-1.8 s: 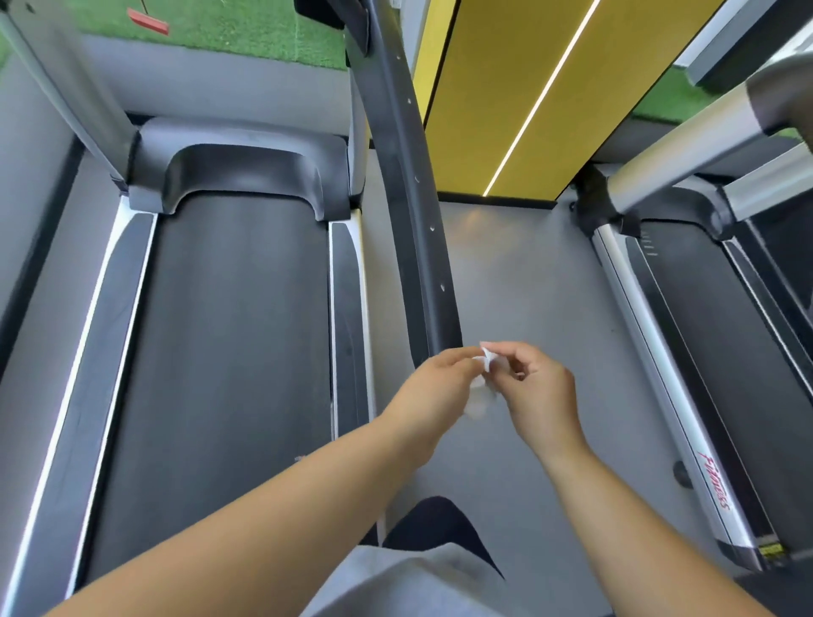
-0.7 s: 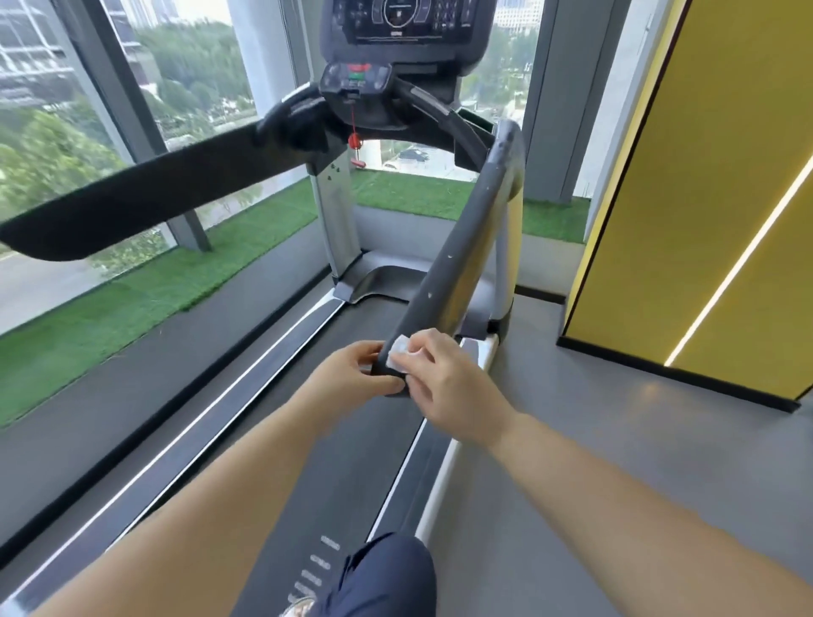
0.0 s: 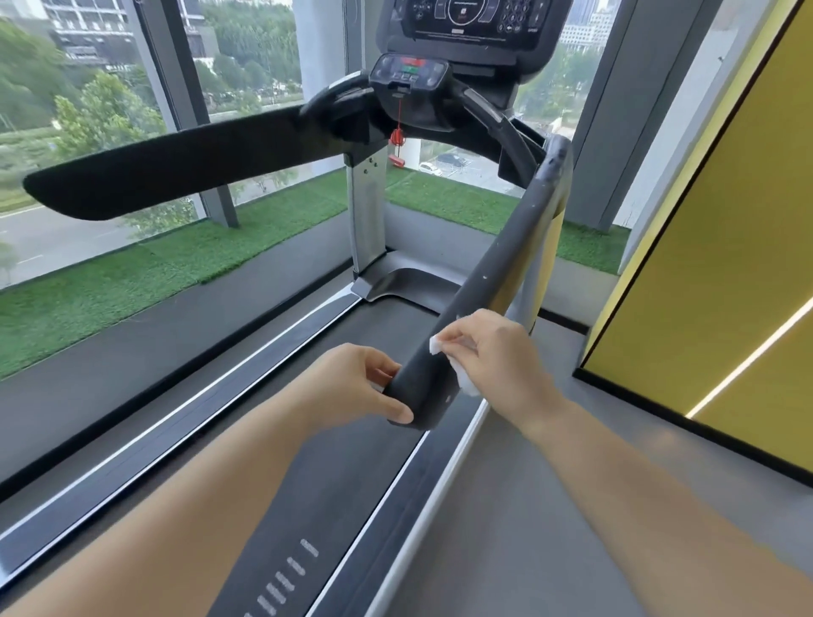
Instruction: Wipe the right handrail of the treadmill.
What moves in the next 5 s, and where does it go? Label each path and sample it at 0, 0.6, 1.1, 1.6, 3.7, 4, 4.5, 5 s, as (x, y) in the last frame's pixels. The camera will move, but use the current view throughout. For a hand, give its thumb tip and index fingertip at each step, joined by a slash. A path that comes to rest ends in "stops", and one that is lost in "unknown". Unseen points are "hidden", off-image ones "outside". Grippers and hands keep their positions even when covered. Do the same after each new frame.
small white wipe: (455, 364) (444, 358) (411, 403) (436, 378) (447, 325) (429, 352) (435, 330) (422, 339)
left hand: (409, 422)/(411, 390) (413, 418)/(419, 385) (406, 437)/(410, 386) (422, 421)/(406, 370) (448, 371)/(416, 345) (446, 372)/(417, 350) (448, 376)/(417, 349) (446, 376)/(415, 358)
right hand: (440, 337)/(435, 340) (429, 339)/(422, 342) (402, 385)/(397, 390) (424, 360)/(411, 359) (452, 320)/(440, 320) (433, 374)/(418, 342) (444, 327)/(432, 322) (433, 335)/(423, 336)

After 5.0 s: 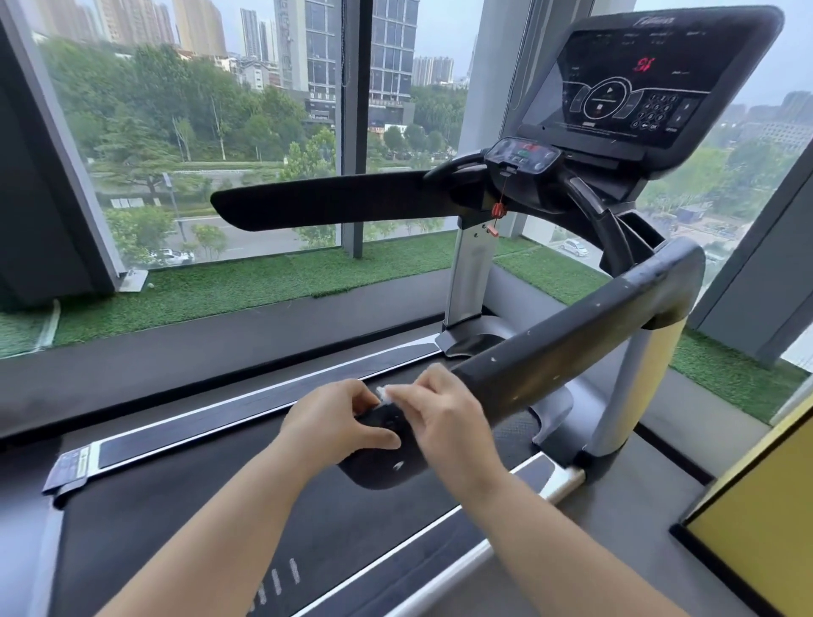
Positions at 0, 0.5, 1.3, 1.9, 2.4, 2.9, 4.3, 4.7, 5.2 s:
small white wipe: (385, 394) (437, 378) (417, 389) (422, 384) (470, 369) (500, 345) (456, 363) (520, 350) (517, 348)
left hand: (400, 440)/(379, 411) (403, 439)/(377, 406) (439, 421)/(417, 388) (445, 405)/(422, 377) (459, 400)/(434, 366) (465, 405)/(434, 370) (464, 405)/(430, 370) (470, 402)/(436, 369) (483, 397)/(446, 366)
right hand: (393, 394)/(391, 392) (433, 364)/(429, 355) (423, 387)/(423, 385) (432, 376)/(426, 377) (466, 354)/(456, 344) (509, 343)/(500, 333) (463, 368)/(453, 358) (514, 335)/(509, 325) (514, 331)/(505, 325)

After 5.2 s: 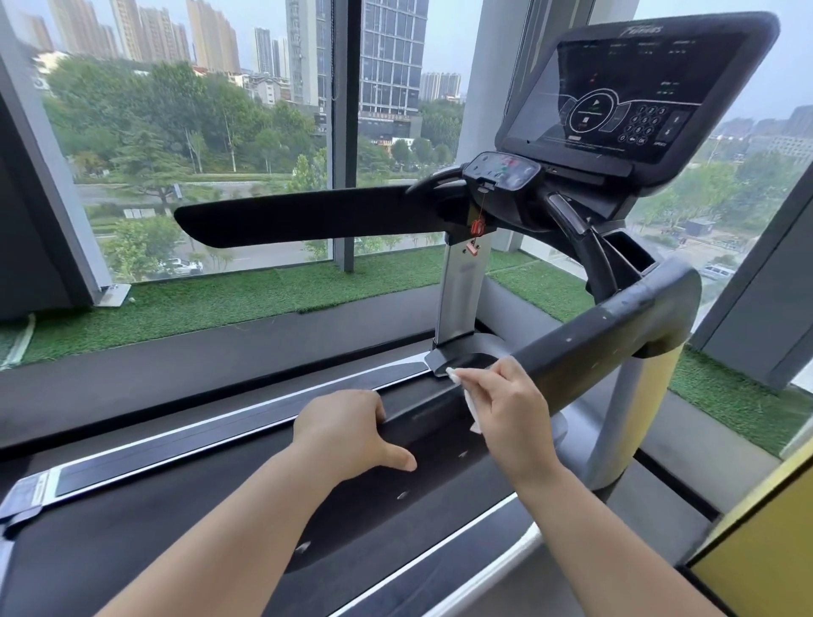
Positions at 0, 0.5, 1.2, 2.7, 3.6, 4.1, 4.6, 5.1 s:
small white wipe: (465, 396) (439, 402) (428, 397) (431, 395) (406, 413) (480, 369) (503, 356) (467, 387)
left hand: (420, 457)/(384, 415) (419, 456)/(381, 416) (420, 455)/(381, 415) (387, 477)/(364, 432) (421, 456)/(397, 417) (453, 431)/(420, 389) (447, 435)/(422, 389) (448, 437)/(423, 393)
right hand: (461, 377)/(453, 368) (436, 389)/(432, 387) (429, 414)/(429, 392) (436, 393)/(435, 389) (395, 432)/(406, 408) (477, 371)/(474, 364) (518, 350)/(505, 352) (482, 385)/(467, 381)

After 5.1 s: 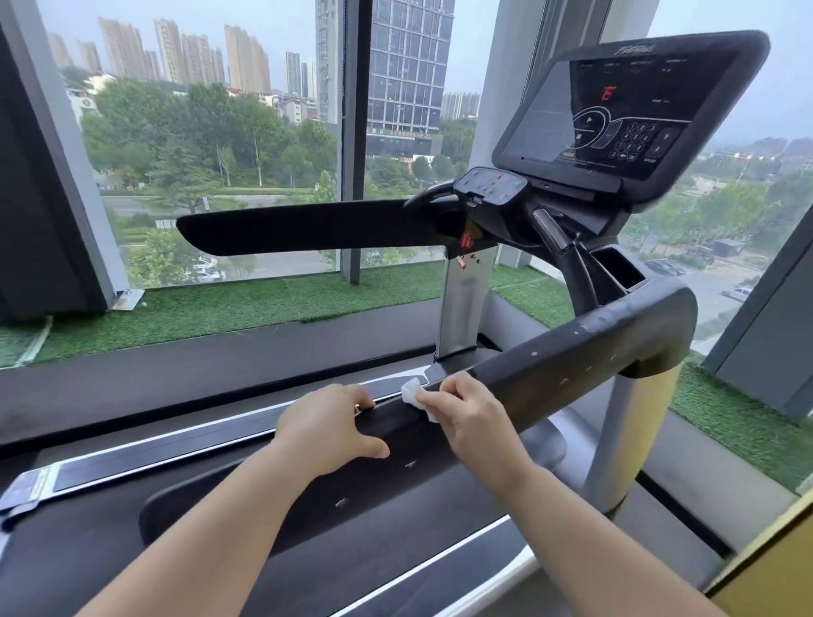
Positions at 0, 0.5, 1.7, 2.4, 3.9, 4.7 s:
small white wipe: (415, 396) (436, 381) (478, 358) (506, 359) (535, 332) (474, 364)
left hand: (392, 445)/(375, 400) (439, 425)/(409, 375) (428, 418)/(409, 388) (460, 409)/(431, 376) (490, 398)/(463, 364) (489, 398)/(470, 369)
right hand: (429, 395)/(419, 390) (438, 384)/(426, 374) (499, 351)/(479, 355) (523, 369)/(509, 352) (541, 330)/(533, 325) (483, 374)/(475, 374)

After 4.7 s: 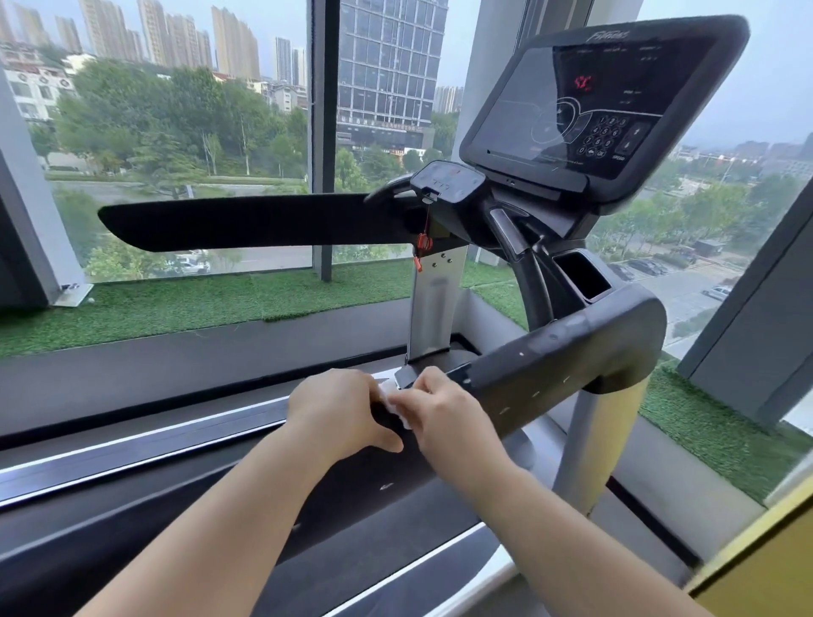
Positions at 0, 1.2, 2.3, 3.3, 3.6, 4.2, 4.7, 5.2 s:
small white wipe: (393, 396) (476, 359) (504, 353) (443, 368) (504, 348) (471, 368) (484, 356) (525, 328)
left hand: (404, 440)/(389, 400) (433, 426)/(410, 381) (430, 428)/(407, 383) (457, 405)/(423, 375) (459, 406)/(425, 376) (474, 403)/(441, 364) stops
right hand: (401, 408)/(393, 407) (482, 365)/(475, 354) (516, 351)/(509, 350) (452, 381)/(448, 373) (518, 358)/(505, 347) (483, 368)/(473, 363) (494, 362)/(482, 354) (536, 326)/(525, 318)

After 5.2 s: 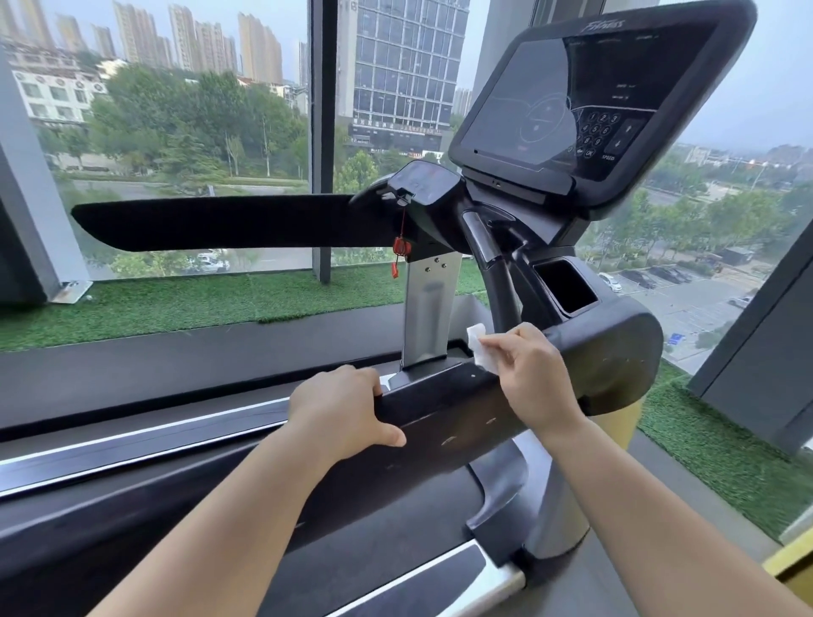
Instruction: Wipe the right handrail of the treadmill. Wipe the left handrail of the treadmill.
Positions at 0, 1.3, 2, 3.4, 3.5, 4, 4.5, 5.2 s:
small white wipe: (481, 346) (445, 362) (412, 378) (507, 338) (510, 337) (603, 344) (608, 398) (663, 402)
left hand: (409, 431)/(380, 386) (428, 434)/(395, 383) (427, 433)/(397, 379) (456, 417)/(419, 373) (462, 416)/(427, 368) (526, 379)/(499, 335) (617, 399)/(622, 394) (666, 377)/(662, 388)
right hand: (492, 344)/(483, 334) (450, 361)/(451, 355) (430, 384)/(422, 379) (524, 347)/(520, 347) (529, 346)/(525, 345) (607, 342)/(601, 344) (618, 398)/(609, 403) (669, 410)/(681, 386)

